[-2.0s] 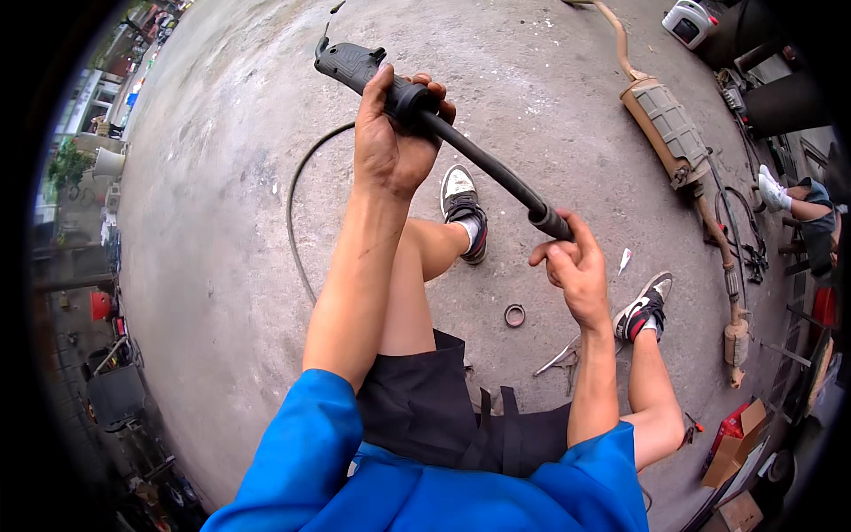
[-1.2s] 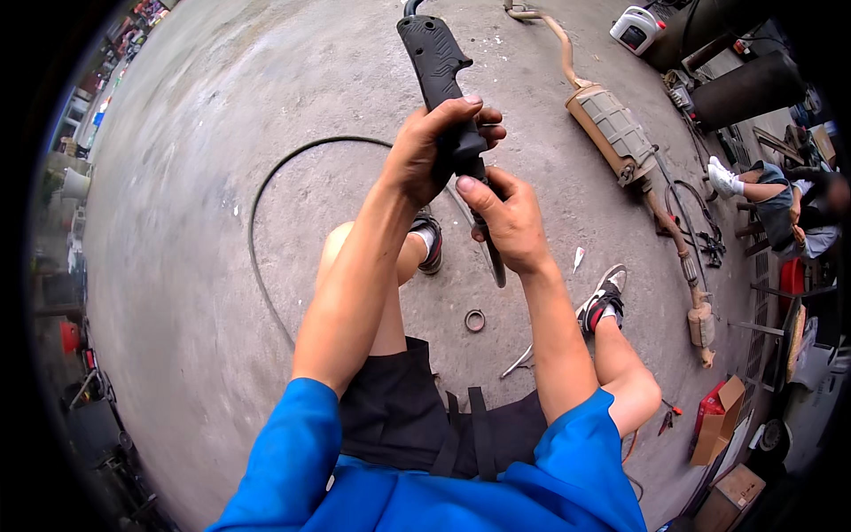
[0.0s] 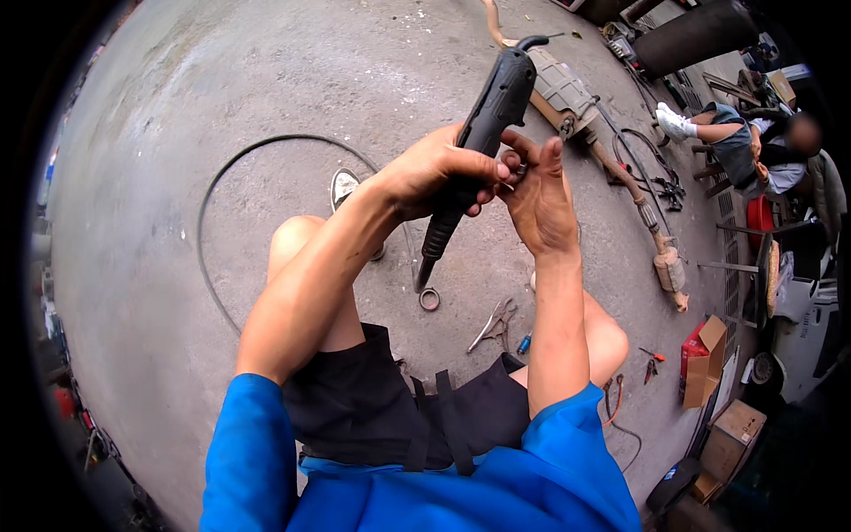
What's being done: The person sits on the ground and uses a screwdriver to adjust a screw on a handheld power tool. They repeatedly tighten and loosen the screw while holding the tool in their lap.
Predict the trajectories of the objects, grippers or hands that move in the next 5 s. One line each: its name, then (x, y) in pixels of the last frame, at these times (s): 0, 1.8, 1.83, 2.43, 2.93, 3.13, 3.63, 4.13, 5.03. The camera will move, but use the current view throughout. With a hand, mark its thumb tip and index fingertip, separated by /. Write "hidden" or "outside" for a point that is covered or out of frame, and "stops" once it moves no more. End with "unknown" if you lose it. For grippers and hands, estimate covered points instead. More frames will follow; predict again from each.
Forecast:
black welding torch with red trigger: (488, 122) (583, 204) (595, 208) (607, 227) (593, 210) (594, 210) (581, 206) (477, 112) (539, 156)
left hand: (511, 171)/(499, 158) (543, 243)/(524, 219) (550, 249)/(528, 217) (574, 264)/(571, 218) (552, 246)/(541, 211) (547, 246)/(544, 208) (545, 244)/(528, 217) (444, 132)/(473, 157) (504, 203)/(490, 209)
right hand: (554, 145)/(495, 146) (571, 191)/(568, 187) (576, 197)/(572, 188) (586, 218)/(575, 214) (592, 227)/(561, 197) (616, 226)/(583, 205) (612, 225)/(577, 208) (525, 203)/(505, 183) (552, 162)/(579, 165)

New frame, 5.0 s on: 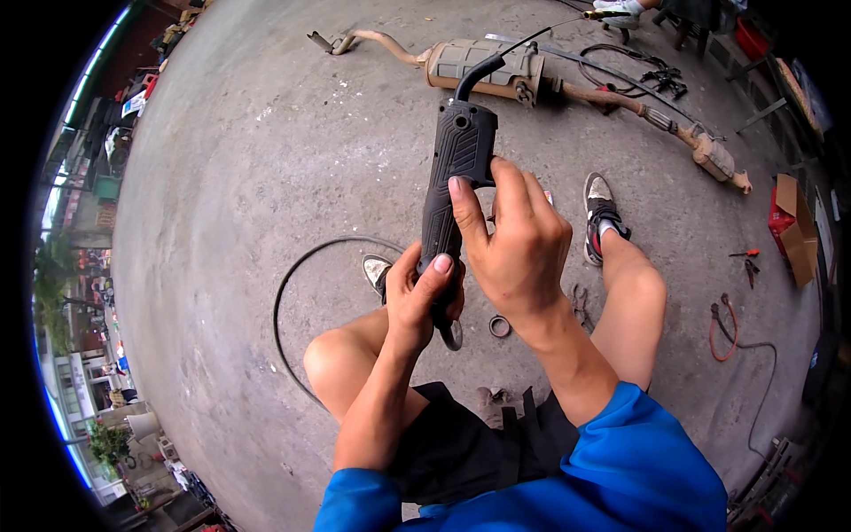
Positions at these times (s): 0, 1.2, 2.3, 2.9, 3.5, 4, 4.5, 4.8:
black welding torch with red trigger: (449, 186) (454, 186) (410, 216) (434, 210) (461, 226) (407, 214) (462, 217) (480, 216)
left hand: (444, 254)/(449, 257) (429, 237)/(461, 258) (396, 255)/(426, 259) (433, 268)/(445, 251) (474, 247)/(474, 258) (414, 207)/(430, 239) (423, 206)/(472, 241) (449, 217)/(485, 242)
right hand: (456, 188)/(492, 165) (447, 188)/(449, 215) (488, 252)/(497, 257) (439, 254)/(455, 240) (481, 229)/(476, 231) (460, 306)/(464, 293) (478, 202)/(485, 199) (445, 211)/(454, 202)

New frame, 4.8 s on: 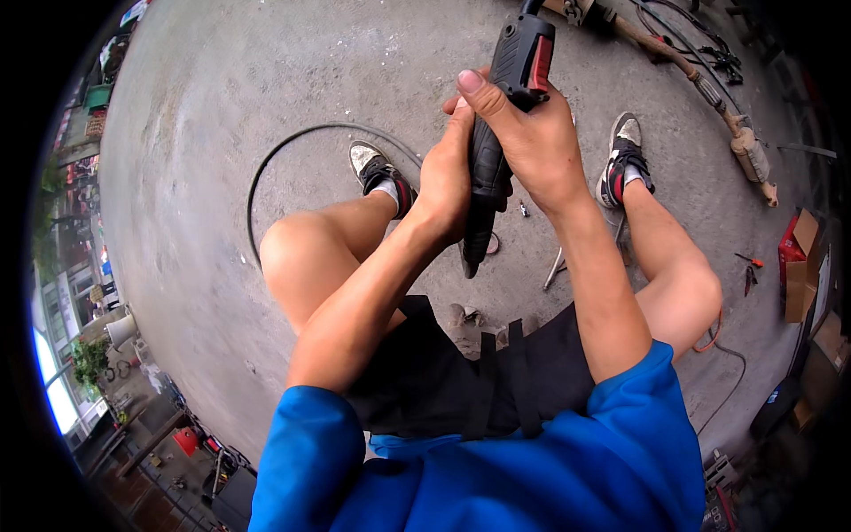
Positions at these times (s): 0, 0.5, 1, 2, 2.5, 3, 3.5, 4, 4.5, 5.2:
black welding torch with red trigger: (503, 106) (319, 122) (334, 126) (411, 88) (484, 80) (505, 87) (469, 88) (437, 79) (463, 90) (466, 86)
stubby metal screwdriver bit: (523, 209) (523, 209) (550, 199) hidden hidden hidden (489, 211) (461, 188) (492, 185) (507, 180)
left hand: (461, 99)/(500, 140) (299, 117)/(339, 147) (325, 130)/(354, 165) (371, 96)/(421, 119) (417, 97)/(463, 150) (446, 100)/(480, 151) (422, 92)/(473, 126) (389, 88)/(450, 121) (426, 95)/(472, 139) (471, 125)/(485, 139)
right hand: (460, 85)/(471, 83) (557, 217)/(559, 222) (545, 201)/(552, 202) (450, 142)/(450, 155) (482, 179)/(491, 190) (504, 173)/(506, 186) (449, 192)/(497, 179) (424, 174)/(454, 160) (470, 160)/(472, 170) (491, 158)/(488, 173)

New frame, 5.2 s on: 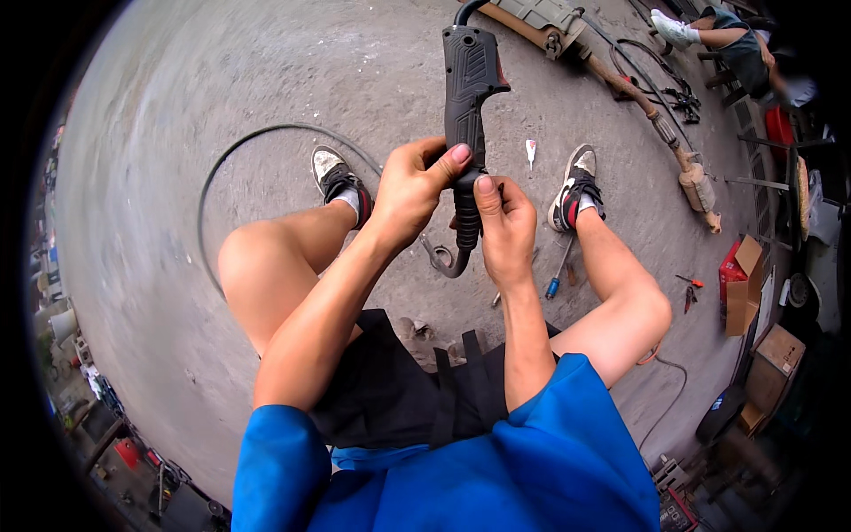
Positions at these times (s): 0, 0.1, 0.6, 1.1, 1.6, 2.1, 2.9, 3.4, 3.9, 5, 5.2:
black welding torch with red trigger: (465, 109) (465, 107) (480, 91) (498, 99) (472, 83) (378, 79) (381, 85) (386, 81) (394, 82) (396, 78) (400, 75)
stubby metal screwdriver bit: (512, 200) (517, 199) (546, 195) (521, 182) (542, 170) (450, 178) (423, 140) (428, 139) (419, 147) (417, 147) (449, 142)
left hand: (468, 146)/(472, 160) (467, 144)/(473, 157) (482, 142)/(486, 146) (496, 147)/(497, 146) (472, 112)/(489, 135) (387, 114)/(405, 121) (388, 121)/(401, 124) (396, 120)/(405, 120) (403, 122)/(410, 124) (406, 120)/(409, 126) (411, 119)/(410, 125)
right hand: (480, 179)/(470, 193) (479, 179)/(477, 195) (536, 204)/(549, 173) (526, 171)/(536, 172) (543, 174)/(537, 159) (453, 180)/(450, 174) (425, 147)/(428, 131) (430, 146)/(433, 129) (423, 154)/(416, 133) (415, 150)/(418, 134) (428, 147)/(445, 136)

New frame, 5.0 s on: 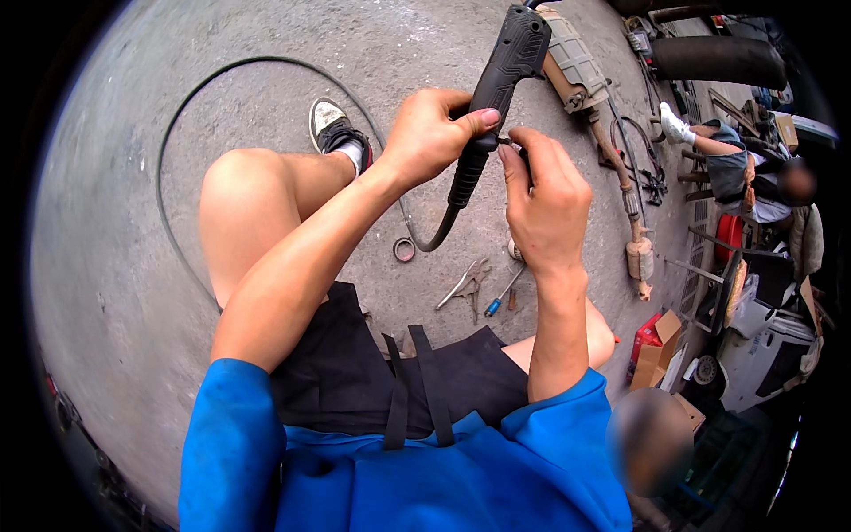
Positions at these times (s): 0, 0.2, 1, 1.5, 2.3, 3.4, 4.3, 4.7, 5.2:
black welding torch with red trigger: (500, 77) (505, 77) (530, 86) (527, 82) (529, 85) (539, 81) (507, 76) (523, 85) (532, 86)
stubby metal screwdriver bit: (512, 145) (528, 153) (541, 157) (522, 149) (543, 155) hidden hidden hidden hidden
left hand: (493, 115)/(480, 120) (498, 117)/(481, 120) (519, 128)/(497, 123) (517, 124)/(493, 119) (520, 125)/(496, 120) (525, 128)/(509, 120) (499, 119)/(480, 111) (505, 131)/(490, 113) (521, 138)/(505, 122)
right hand: (509, 147)/(520, 136) (509, 148)/(525, 147) (537, 152)/(544, 147) (531, 152)/(533, 168) (534, 154)/(547, 151) (548, 152)/(551, 157) (511, 150)/(520, 164) (522, 187)/(531, 171) (528, 159)/(532, 172)

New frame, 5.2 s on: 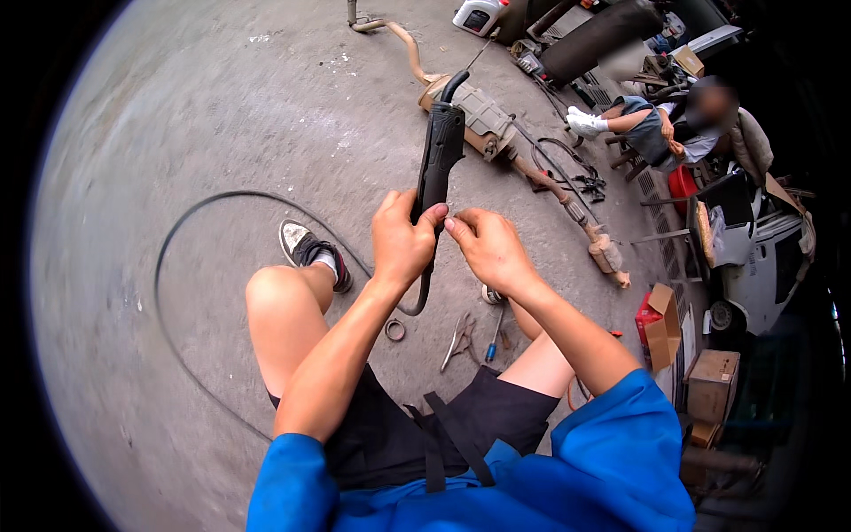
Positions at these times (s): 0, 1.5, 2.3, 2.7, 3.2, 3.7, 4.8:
black welding torch with red trigger: (436, 165) (419, 165) (386, 181) (367, 197) (297, 328) (320, 380) (371, 236)
stubby metal screwdriver bit: hidden hidden (440, 242) (432, 255) (397, 273) (407, 287) (427, 292)
left hand: (442, 207)/(428, 199) (441, 198)/(433, 173) (420, 195)/(420, 153) (403, 211)/(397, 165) (309, 319)/(285, 264) (274, 338)/(320, 266) (364, 265)/(391, 268)
right hand: (452, 220)/(460, 228) (466, 239)/(462, 223) (440, 255)/(453, 247) (421, 258)/(436, 269) (394, 287)/(390, 282) (422, 291)/(395, 289) (425, 298)/(429, 287)

